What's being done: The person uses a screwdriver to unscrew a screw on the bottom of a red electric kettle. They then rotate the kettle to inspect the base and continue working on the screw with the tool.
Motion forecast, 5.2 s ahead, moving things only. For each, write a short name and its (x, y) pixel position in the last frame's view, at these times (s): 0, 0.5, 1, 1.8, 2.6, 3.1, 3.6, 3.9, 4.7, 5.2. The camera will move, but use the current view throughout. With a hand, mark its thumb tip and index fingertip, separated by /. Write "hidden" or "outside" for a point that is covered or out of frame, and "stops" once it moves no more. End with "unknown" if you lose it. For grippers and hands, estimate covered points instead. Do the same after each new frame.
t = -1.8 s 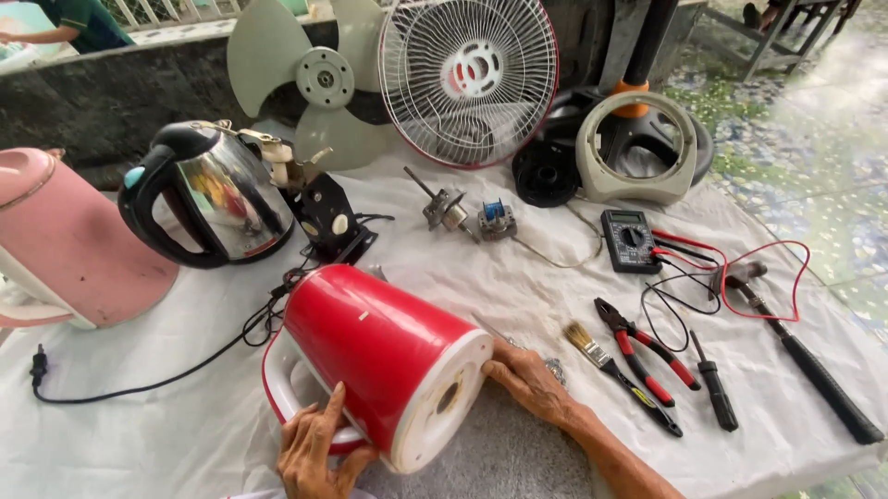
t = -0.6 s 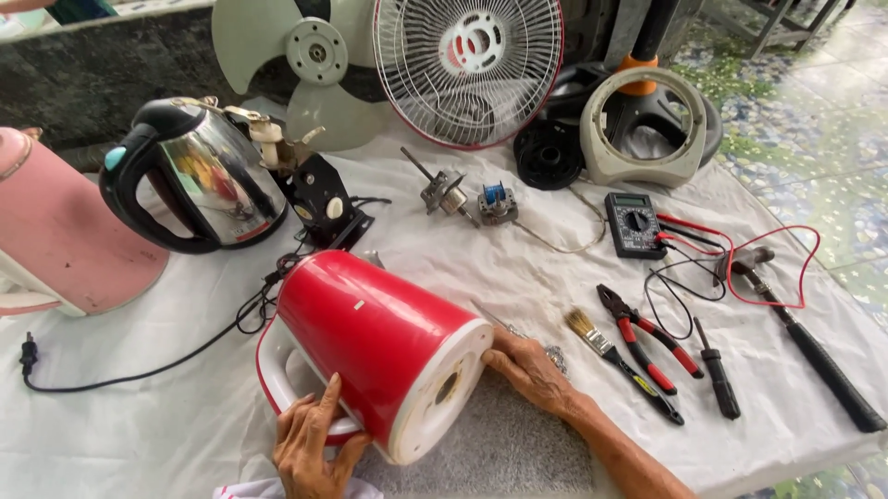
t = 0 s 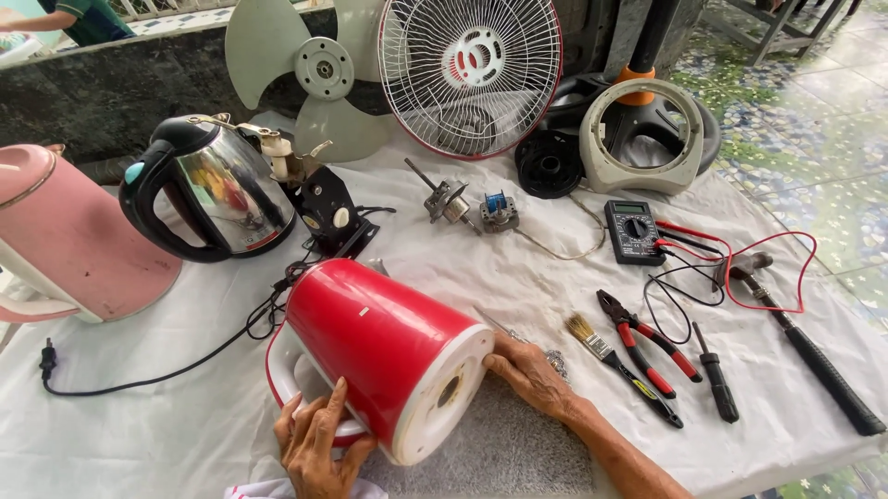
left hand: (372, 432)/(340, 386) (384, 455)/(339, 390) (396, 456)/(340, 386) (397, 459)/(339, 384) (396, 451)/(339, 382) (400, 457)/(343, 377) (397, 452)/(340, 378) (396, 457)/(336, 382) (334, 417)/(302, 369) (331, 408)/(291, 363)
right hand: (487, 358)/(468, 336) (485, 359)/(466, 337) (486, 356)/(467, 335) (488, 356)/(467, 331) (488, 355)/(470, 315) (483, 350)/(468, 329) (472, 350)/(464, 356) (474, 344)/(469, 354) (475, 345)/(463, 337) (474, 345)/(461, 338)

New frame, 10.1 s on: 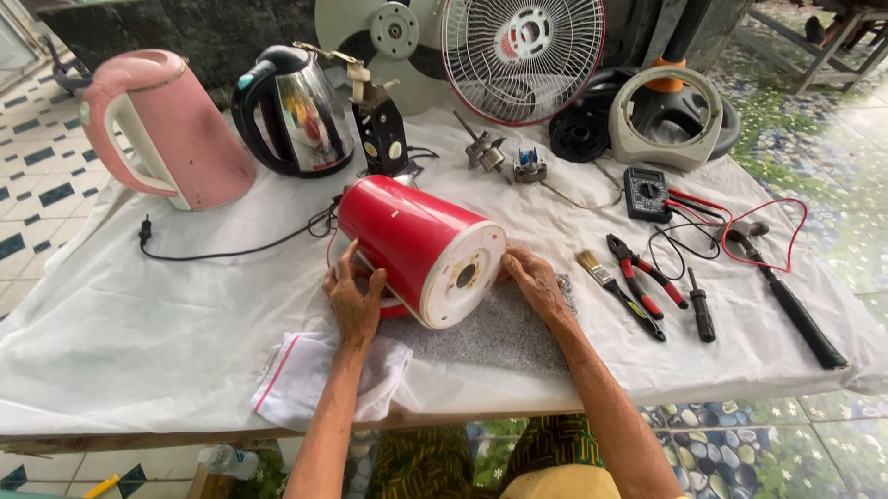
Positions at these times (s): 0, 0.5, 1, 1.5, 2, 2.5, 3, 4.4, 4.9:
left hand: (385, 265)/(358, 236) (387, 266)/(358, 238) (387, 266)/(358, 237) (387, 265)/(358, 237) (387, 266)/(358, 237) (387, 265)/(359, 237) (389, 265)/(358, 236) (399, 242)/(392, 208) (475, 207)/(467, 212)
right hand: (502, 248)/(491, 249) (499, 252)/(488, 250) (501, 251)/(492, 247) (502, 249)/(492, 245) (503, 249)/(493, 245) (503, 249)/(494, 244) (504, 251)/(493, 244) (497, 251)/(490, 243) (538, 231)/(525, 222)

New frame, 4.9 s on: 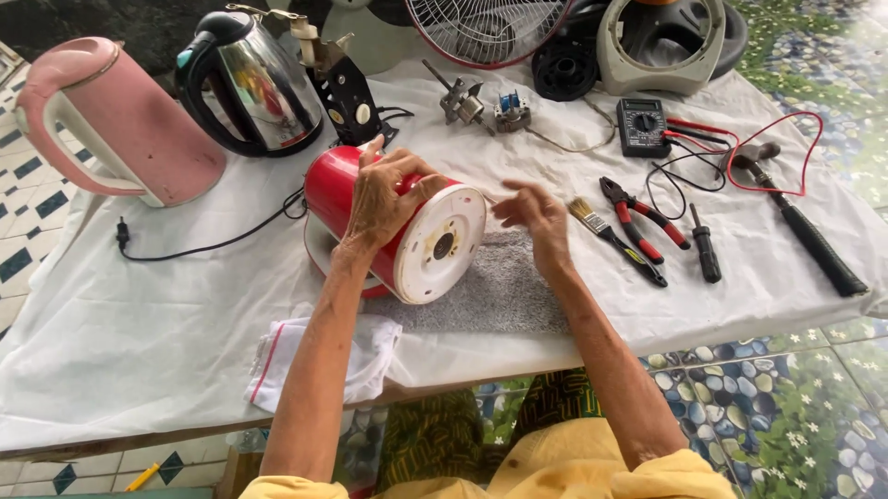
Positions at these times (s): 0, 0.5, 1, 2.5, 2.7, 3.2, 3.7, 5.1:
thin screwdriver with clear handle: hidden (521, 210) (500, 288) (478, 288) (478, 288) (476, 289) (477, 291) (469, 290)
left hand: (443, 177)/(437, 183) (440, 170)/(437, 184) (454, 212)/(445, 184) (449, 204)/(446, 186) stops
right hand: (519, 193)/(506, 183) (530, 218)/(531, 211) (517, 300)/(510, 286) (482, 303)/(486, 286) (482, 303)/(485, 287) (481, 299)/(482, 285) (480, 298)/(483, 288) (471, 290)/(475, 297)

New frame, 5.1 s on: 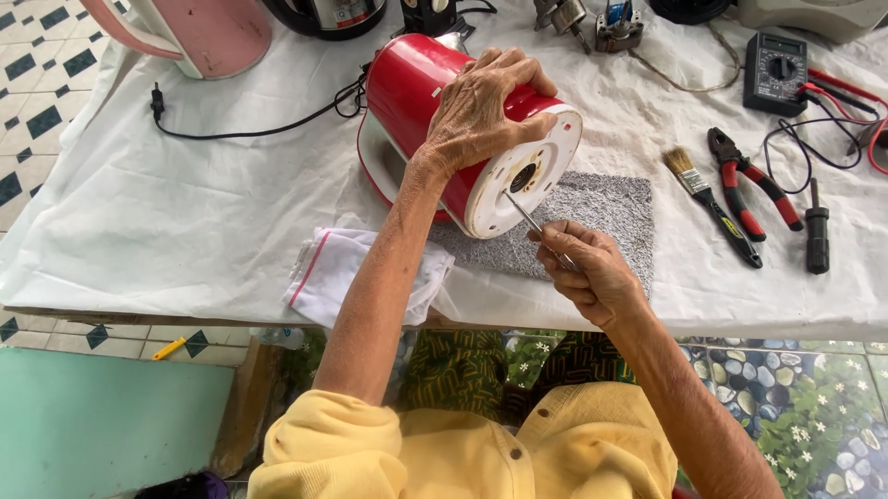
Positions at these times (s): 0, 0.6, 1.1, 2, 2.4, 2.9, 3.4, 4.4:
right hand: (545, 234)/(547, 243) (545, 235)/(549, 235) (534, 239)/(539, 230) (540, 229)/(537, 226) (538, 237)/(541, 223) (540, 233)/(541, 235) (538, 249)/(538, 223) (541, 243)/(537, 230)

